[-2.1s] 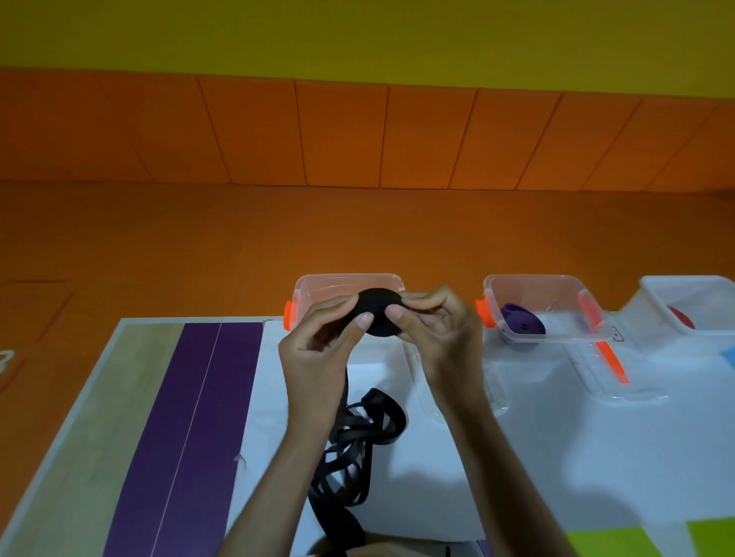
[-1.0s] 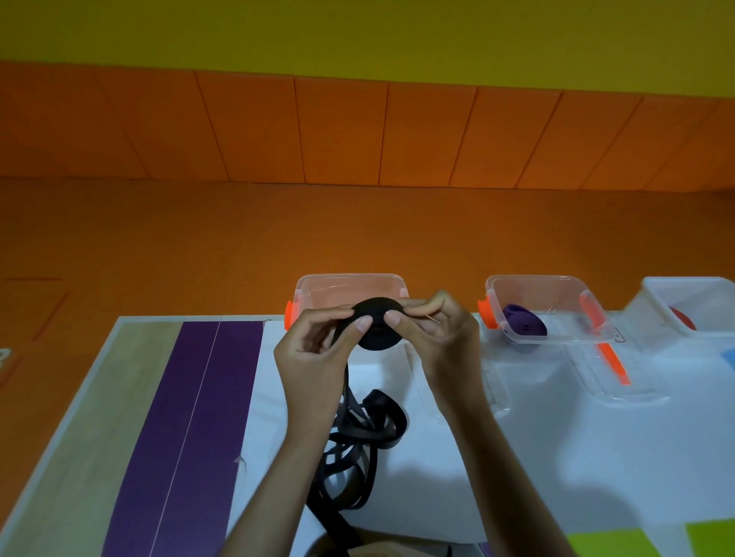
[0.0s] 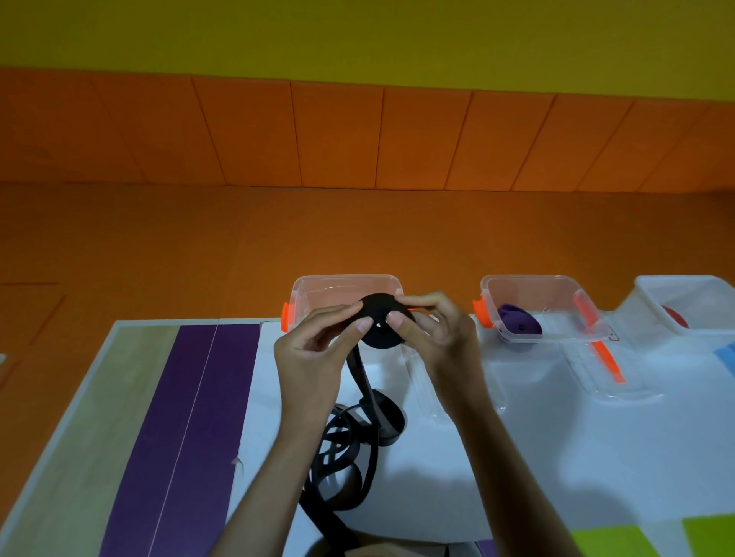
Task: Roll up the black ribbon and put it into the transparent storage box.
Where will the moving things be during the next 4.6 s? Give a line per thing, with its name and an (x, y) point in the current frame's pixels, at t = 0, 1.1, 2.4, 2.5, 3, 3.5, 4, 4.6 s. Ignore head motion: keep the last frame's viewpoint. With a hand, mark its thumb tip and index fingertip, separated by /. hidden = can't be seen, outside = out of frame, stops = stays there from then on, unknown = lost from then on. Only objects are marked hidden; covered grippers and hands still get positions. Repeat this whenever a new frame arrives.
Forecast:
black ribbon: (380, 320) (381, 315) (377, 345) (383, 335) (381, 343) (395, 354) (390, 336) (397, 336)
left hand: (367, 320)/(357, 299) (365, 325)/(350, 298) (362, 330)/(350, 313) (367, 335)/(355, 309) (368, 337)/(355, 305) (377, 340)/(367, 324) (373, 328)/(363, 314) (373, 337)/(366, 313)
right hand: (391, 315)/(401, 303) (400, 305)/(410, 293) (390, 324)/(406, 323) (397, 315)/(413, 316) (400, 324)/(424, 327) (383, 330)/(412, 322) (394, 316)/(408, 311) (397, 318)/(415, 303)

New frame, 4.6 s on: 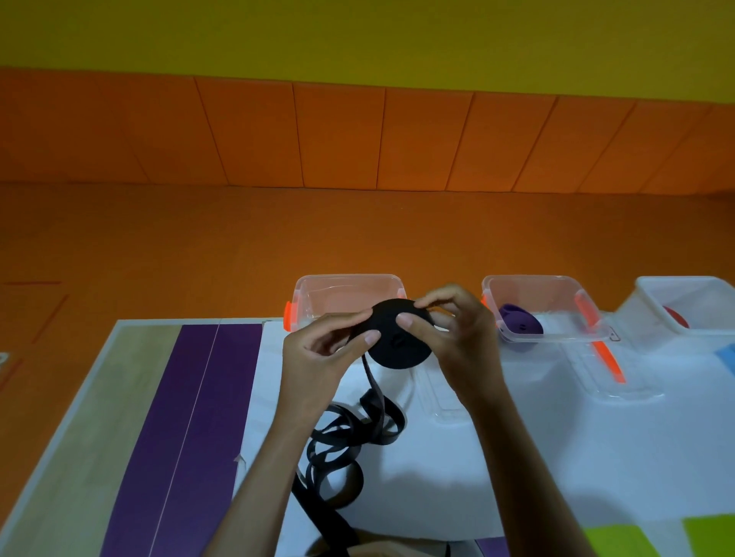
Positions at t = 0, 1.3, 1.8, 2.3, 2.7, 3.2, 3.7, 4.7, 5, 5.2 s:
black ribbon: (399, 333) (392, 357) (385, 369) (404, 354) (434, 359) (467, 374) (521, 408) (537, 446) (486, 412) (450, 366)
left hand: (375, 334)/(368, 311) (366, 347)/(361, 332) (358, 360)/(353, 341) (383, 338)/(374, 323) (414, 351)/(405, 324) (431, 357)/(420, 348) (483, 390)/(473, 375) (502, 436)/(487, 408) (460, 388)/(442, 380) (421, 357)/(409, 349)
right hand: (399, 315)/(416, 301) (395, 342)/(396, 325) (380, 348)/(385, 334) (401, 332)/(419, 320) (423, 336)/(427, 312) (464, 343)/(465, 322) (509, 366)/(521, 352) (525, 409)/(535, 398) (472, 373)/(494, 364) (445, 333)/(450, 323)

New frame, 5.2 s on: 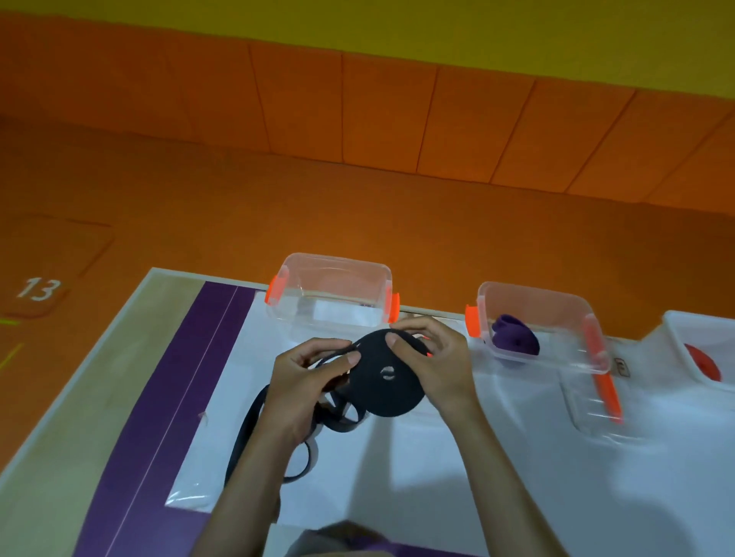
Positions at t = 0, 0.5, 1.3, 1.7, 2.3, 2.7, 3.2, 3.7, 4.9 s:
black ribbon: (387, 372) (350, 312) (337, 283) (336, 301) (338, 309) (333, 298) (319, 303) stops
black ribbon: (318, 419) (318, 419) (318, 419) (318, 419) (318, 419) (318, 419) (318, 419) (292, 432) (308, 412)
left hand: (358, 356)/(351, 346) (323, 309)/(319, 302) (318, 283)/(312, 273) (324, 289)/(318, 289) (325, 295)/(317, 298) (318, 294)/(313, 288) (289, 355)/(297, 348) (271, 454)/(258, 436) (263, 408)/(265, 393)
right hand: (389, 336)/(394, 328) (361, 288)/(368, 288) (354, 274)/(356, 272) (353, 302)/(364, 297) (354, 315)/(357, 320) (345, 294)/(348, 287) (349, 385)/(349, 373) (344, 398)/(349, 404) (360, 305)/(369, 288)

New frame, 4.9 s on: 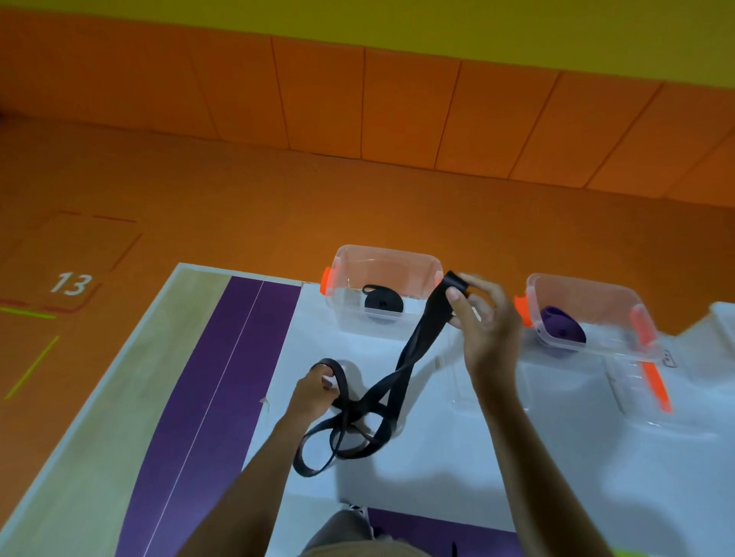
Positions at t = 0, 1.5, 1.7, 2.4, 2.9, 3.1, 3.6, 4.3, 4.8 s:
black ribbon: (377, 396) (391, 370) (391, 367) (379, 362) (379, 357) (379, 356) (380, 356) (377, 351) (381, 351)
left hand: (331, 393)/(330, 379) (424, 313)/(420, 298) (434, 311)/(422, 281) (407, 294)/(395, 287) (395, 289)/(390, 282) (397, 295)/(389, 281) (389, 285)/(389, 272) (388, 281)/(385, 271) (388, 279)/(395, 260)
right hand: (456, 289)/(464, 273) (441, 274)/(451, 257) (432, 268)/(438, 252) (422, 279)/(417, 274) (409, 287)/(398, 279) (405, 287)/(391, 282) (403, 280)/(396, 284) (403, 275)/(407, 271) (394, 292)/(403, 271)

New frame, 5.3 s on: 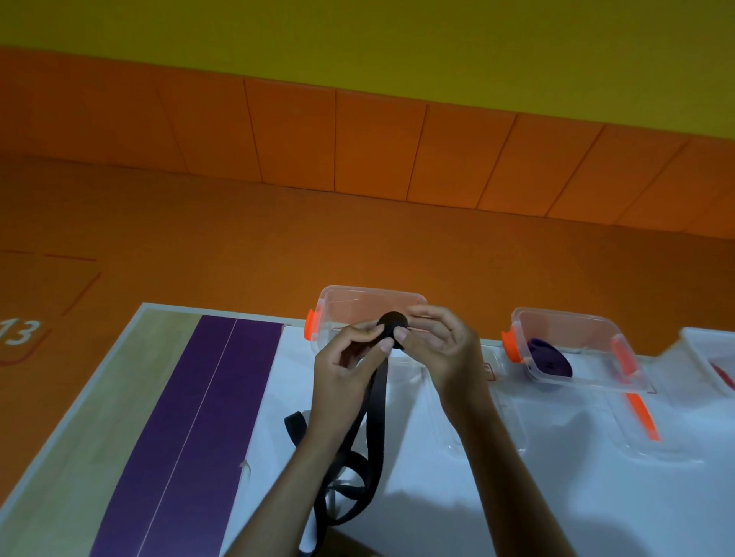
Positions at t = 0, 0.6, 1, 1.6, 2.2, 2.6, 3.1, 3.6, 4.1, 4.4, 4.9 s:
black ribbon: (374, 396) (377, 380) (388, 371) (400, 366) (395, 359) (396, 351) (418, 328) (421, 313) (413, 316) (409, 316) (407, 327)
left hand: (387, 342)/(385, 330) (399, 322)/(398, 298) (403, 326)/(399, 300) (405, 326)/(403, 312) (392, 324)/(388, 311) (395, 330)/(390, 320) (409, 324)/(413, 299) (410, 324)/(408, 298) (402, 317)/(401, 292) (394, 319)/(394, 301) (397, 324)/(395, 307)
right hand: (399, 333)/(406, 312) (409, 311)/(416, 302) (422, 311)/(430, 310) (421, 324)/(433, 322) (406, 330)/(420, 307) (408, 326)/(423, 319) (423, 315)/(439, 310) (433, 303)/(441, 288) (421, 314)/(429, 300) (413, 312)/(422, 292) (419, 316)/(418, 299)

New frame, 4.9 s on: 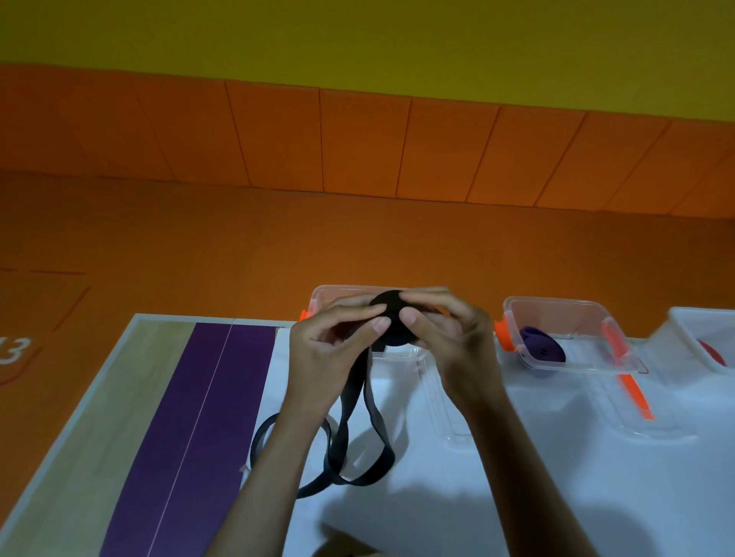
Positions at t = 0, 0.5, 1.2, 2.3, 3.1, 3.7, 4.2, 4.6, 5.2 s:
left hand: (384, 318)/(381, 301) (392, 327)/(387, 296) (385, 313)/(382, 291) (381, 315)/(378, 297) (375, 308)/(377, 293) (379, 302)/(372, 286) (374, 305)/(379, 293) (380, 314)/(379, 294) (382, 312)/(373, 289)
right hand: (405, 309)/(404, 292) (408, 308)/(422, 302) (419, 302)/(426, 287) (414, 305)/(430, 303) (404, 298)/(419, 287) (403, 301)/(417, 291) (409, 303)/(426, 298) (417, 304)/(437, 308) (410, 311)/(416, 283)

